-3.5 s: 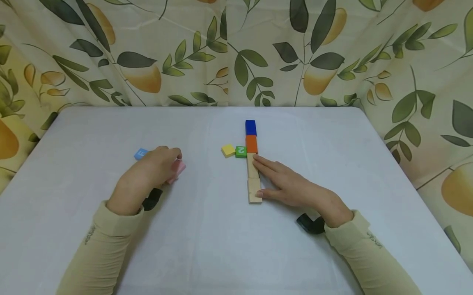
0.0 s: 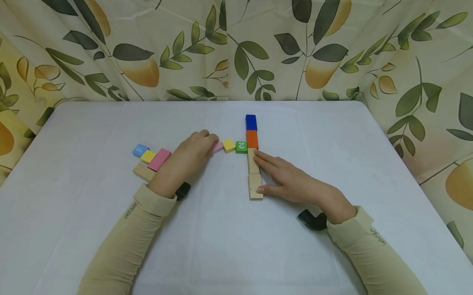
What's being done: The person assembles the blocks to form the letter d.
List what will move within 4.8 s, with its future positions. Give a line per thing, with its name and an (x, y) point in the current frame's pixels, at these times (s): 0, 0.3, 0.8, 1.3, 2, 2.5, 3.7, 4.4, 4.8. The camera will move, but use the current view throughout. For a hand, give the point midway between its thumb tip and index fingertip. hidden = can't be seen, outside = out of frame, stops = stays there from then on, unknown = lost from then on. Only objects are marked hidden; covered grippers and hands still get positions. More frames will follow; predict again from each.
dark pink rectangular block: (159, 159) (159, 159) (159, 159) (159, 159) (159, 159) (159, 159) (168, 158) (171, 157) (180, 161)
left hand: (224, 147) (223, 148) (224, 147) (223, 150) (210, 142) (183, 142) (178, 157) (181, 160) (192, 162)

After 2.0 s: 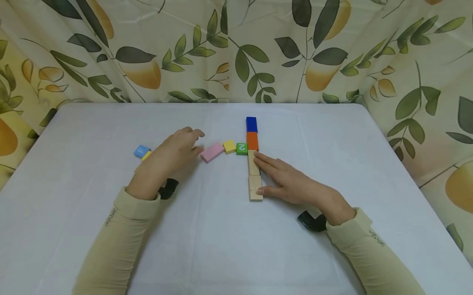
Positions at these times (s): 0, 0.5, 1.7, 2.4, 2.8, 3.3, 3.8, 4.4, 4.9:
dark pink rectangular block: (160, 160) (160, 160) (169, 159) (172, 158) (181, 162) (188, 166) (193, 167) (198, 168) (199, 169)
left hand: (211, 143) (184, 144) (179, 158) (182, 161) (193, 163) (201, 166) (206, 163) (210, 163) (211, 163)

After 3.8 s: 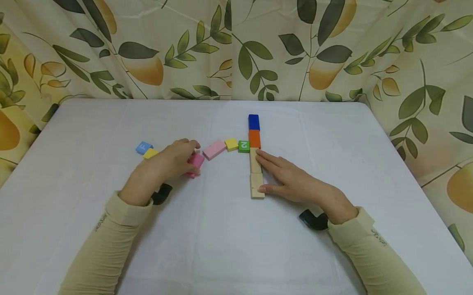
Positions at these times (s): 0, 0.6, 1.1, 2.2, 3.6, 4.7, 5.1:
long plain wooden block: (156, 172) (156, 172) (156, 172) (156, 172) (156, 180) (175, 193) (184, 196)
left hand: (208, 161) (212, 161) (214, 160) (182, 149) (174, 182) (187, 191) (193, 193)

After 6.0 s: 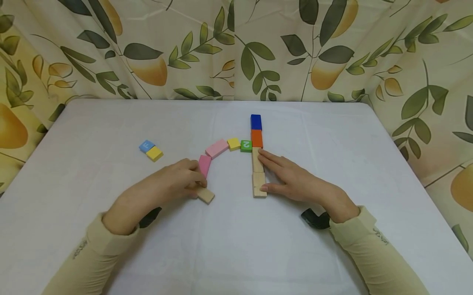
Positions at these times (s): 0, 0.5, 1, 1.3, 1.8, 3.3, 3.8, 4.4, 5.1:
light blue letter block: (147, 147) (147, 147) (147, 147) (147, 147) (147, 147) hidden (148, 153) (148, 150) (159, 147)
left hand: (208, 193) (213, 192) (213, 191) (214, 190) (214, 185) (161, 154) (161, 156) (158, 150) (173, 148)

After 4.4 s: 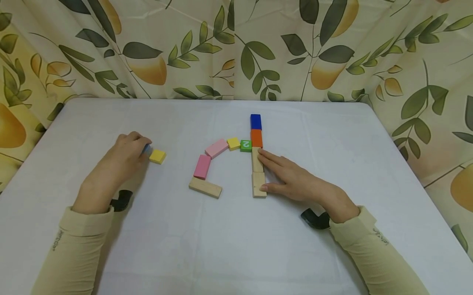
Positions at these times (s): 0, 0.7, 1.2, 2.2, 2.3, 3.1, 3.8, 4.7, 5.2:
light blue letter block: (147, 150) (159, 147) (177, 150) (216, 161) (220, 165) (230, 182) (233, 186) (230, 187) (229, 188)
left hand: (157, 150) (172, 148) (192, 151) (231, 164) (235, 167) (245, 184) (247, 190) (243, 189) (229, 167)

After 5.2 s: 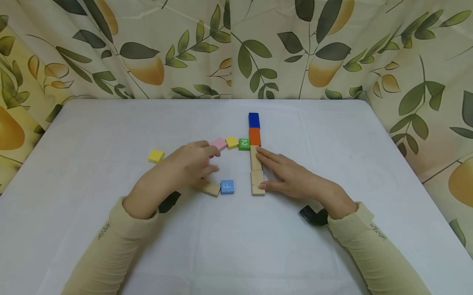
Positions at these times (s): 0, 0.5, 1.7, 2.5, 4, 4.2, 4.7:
yellow square block: (156, 156) hidden (162, 154) (163, 154) (200, 156) (208, 157) (223, 160)
left hand: (227, 165) (198, 149) (173, 159) (173, 156) (214, 159) (222, 161) (237, 163)

